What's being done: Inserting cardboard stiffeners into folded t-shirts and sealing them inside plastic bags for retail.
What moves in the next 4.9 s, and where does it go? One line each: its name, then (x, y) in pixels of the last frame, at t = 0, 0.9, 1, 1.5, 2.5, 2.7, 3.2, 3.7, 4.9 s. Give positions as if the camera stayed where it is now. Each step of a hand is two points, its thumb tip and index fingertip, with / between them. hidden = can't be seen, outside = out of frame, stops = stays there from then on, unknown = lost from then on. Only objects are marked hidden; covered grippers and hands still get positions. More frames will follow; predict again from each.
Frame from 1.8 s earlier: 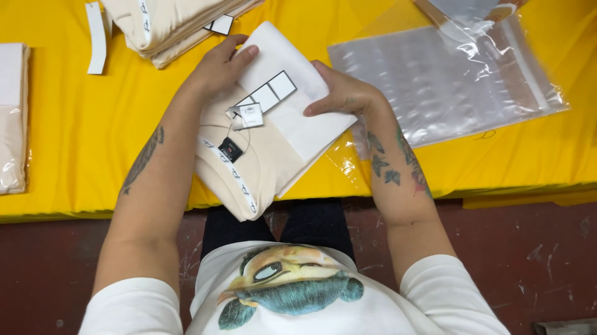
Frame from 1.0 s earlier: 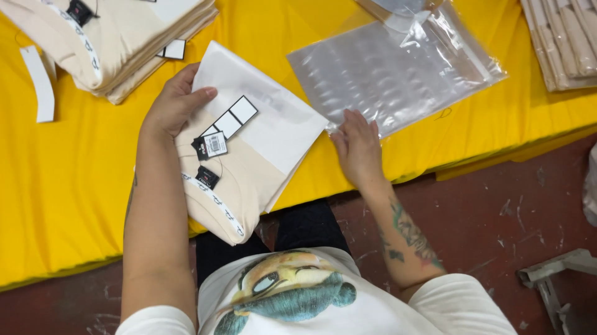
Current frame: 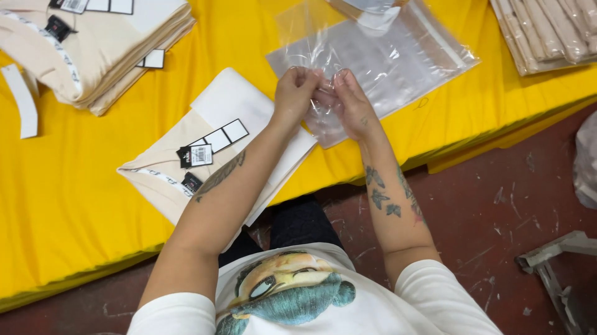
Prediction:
folded cream t-shirt with white paper and tags: (221, 152) (221, 152) (221, 152) (221, 152) (221, 152) (221, 152) (221, 152) (221, 152) (232, 159)
clear plastic bag: (340, 51) (277, 99) (274, 96) (354, 106) (357, 116) (426, 149) (386, 85) (331, 49) (298, 68)
left hand: (319, 70)/(308, 75) (253, 19)/(248, 37) (245, 2)/(241, 13) (315, 94)/(300, 90) (327, 49)/(315, 16) (382, 144)/(384, 93) (338, 59)/(352, 62) (286, 76)/(300, 87) (231, 91)/(230, 88)
right hand: (336, 78)/(338, 88) (338, 118)/(331, 106) (341, 107)/(338, 106) (384, 82)/(381, 98) (398, 96)/(395, 97) (405, 93)/(389, 100) (354, 54)/(348, 28) outside/(356, 18) (280, 54)/(269, 38)

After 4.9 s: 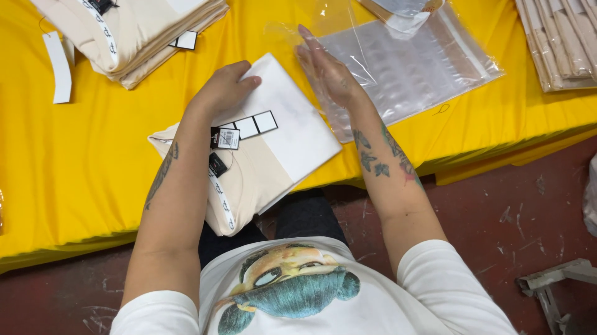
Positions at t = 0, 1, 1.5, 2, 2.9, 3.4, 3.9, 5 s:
folded cream t-shirt with white paper and tags: (254, 141) (270, 142) (251, 122) (254, 121) (256, 121) (252, 118) stops
clear plastic bag: (326, 61) (320, 48) (277, 35) (288, 29) (277, 37) (285, 45) (280, 39) (306, 39)
left hand: (258, 78)/(255, 74) (276, 74)/(286, 32) (230, 58)/(224, 49) (284, 72)/(293, 62) (272, 55)/(282, 51) (265, 77)/(293, 56) (269, 52)/(282, 42) (282, 69)/(291, 52)
right hand: (311, 44)/(301, 29) (292, 69)/(282, 46) (308, 76)/(302, 66) (313, 98)/(326, 82) (305, 110)/(316, 101) (298, 95)/(298, 83) (299, 74)/(305, 56) (294, 55)/(299, 50)

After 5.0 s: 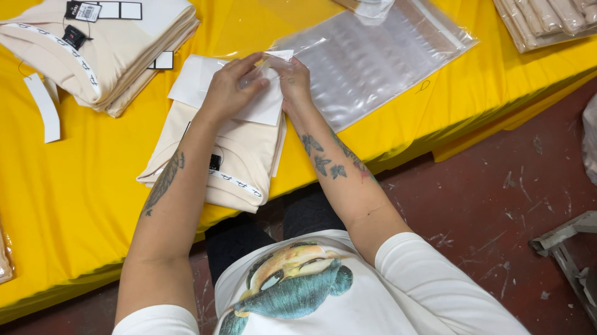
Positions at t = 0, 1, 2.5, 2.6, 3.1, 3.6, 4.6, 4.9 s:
folded cream t-shirt with white paper and tags: (229, 130) (224, 132) (218, 132) stops
clear plastic bag: (275, 42) (266, 46) (281, 63) (281, 61) (285, 56) (284, 56) (287, 58) (276, 61)
left hand: (256, 75)/(262, 57) (265, 80)/(271, 57) (243, 82)/(270, 56) (243, 83)/(270, 55) (252, 84)/(268, 61) (243, 81)/(267, 49) (253, 82)/(264, 57) (231, 84)/(253, 69)
right hand: (266, 59)/(271, 54) (284, 70)/(289, 67) (260, 100)/(277, 61) (255, 90)/(276, 59) (281, 53)/(292, 49) (274, 53)/(278, 39) (284, 60)/(295, 68) (286, 70)/(288, 62)

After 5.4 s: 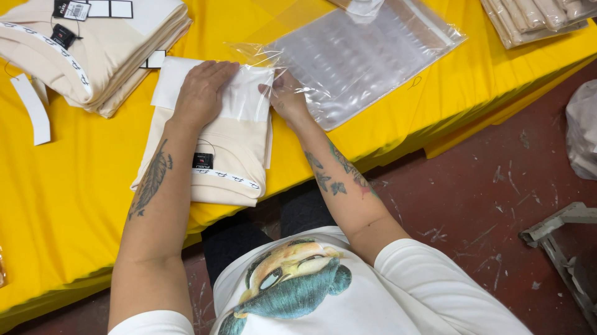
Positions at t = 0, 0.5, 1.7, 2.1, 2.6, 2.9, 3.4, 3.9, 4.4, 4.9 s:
folded cream t-shirt with white paper and tags: (213, 128) (209, 128) (237, 125) (230, 124) (228, 123) (226, 121) (229, 125) (225, 124) (231, 125) (231, 126)
clear plastic bag: (271, 65) (264, 62) (243, 68) (224, 57) (223, 69) (222, 68) (228, 62) (223, 67) (228, 76) (233, 79)
left hand: (217, 83)/(235, 66) (213, 77)/(227, 58) (170, 81)/(179, 76) (206, 92)/(212, 70) (247, 60)/(250, 35) (237, 96)/(252, 66) (183, 80)/(189, 62) (169, 109)/(174, 110) (193, 157)/(183, 143) (208, 140)/(201, 122)
right hand: (260, 84)/(260, 75) (275, 64)/(261, 70) (273, 83)/(286, 62) (265, 82)/(278, 55) (255, 79)/(256, 54) (254, 74)/(260, 49) (258, 74)/(263, 62) (261, 76)/(280, 58) (271, 111)/(273, 110) (244, 107)/(245, 105)

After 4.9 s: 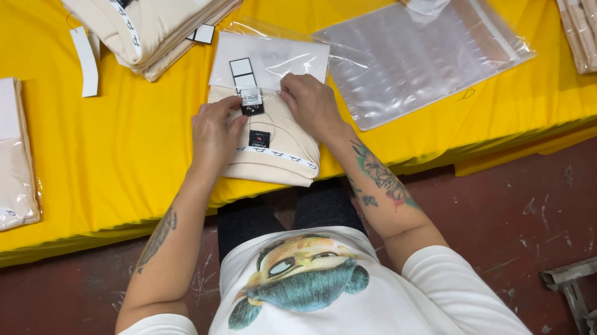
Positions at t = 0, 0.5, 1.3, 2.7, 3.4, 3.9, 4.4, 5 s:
folded cream t-shirt with white paper and tags: (267, 108) (267, 108) (263, 112) (270, 99) (275, 104) (277, 105) (278, 100) (270, 89)
clear plastic bag: (278, 61) (281, 66) (267, 82) (287, 65) (290, 69) (290, 72) (288, 79) (266, 112)
left hand: (242, 118)/(238, 99) (249, 136)/(238, 117) (191, 177)/(194, 166) (268, 141)/(267, 130) (282, 150)/(277, 138) (281, 150)/(278, 137) (273, 149)/(273, 133) (279, 117)/(273, 116)
right hand: (283, 91)/(285, 89) (284, 104)/(289, 106) (300, 185)/(301, 183) (285, 108)/(285, 107) (269, 94)/(266, 89) (262, 112)/(261, 85) (262, 131)/(259, 129) (226, 213)/(222, 212)

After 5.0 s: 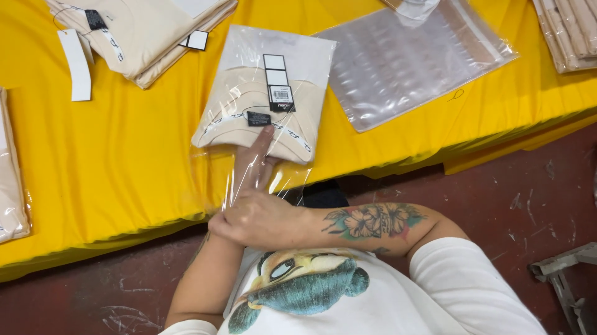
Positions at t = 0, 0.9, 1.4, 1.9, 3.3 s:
folded cream t-shirt with white paper and tags: (267, 93) (240, 90) (244, 74) (257, 99) (263, 106)
clear plastic bag: (264, 116) (237, 111) (246, 100) (247, 123) (256, 127)
left hand: (276, 121)/(270, 120) (172, 114)/(191, 101) (288, 139)/(293, 108) (244, 153)/(229, 131) (190, 154)/(191, 152)
right hand: (226, 219)/(222, 218) (214, 227)/(215, 230) (233, 238)/(239, 227) (254, 134)/(257, 108) (219, 150)/(217, 124)

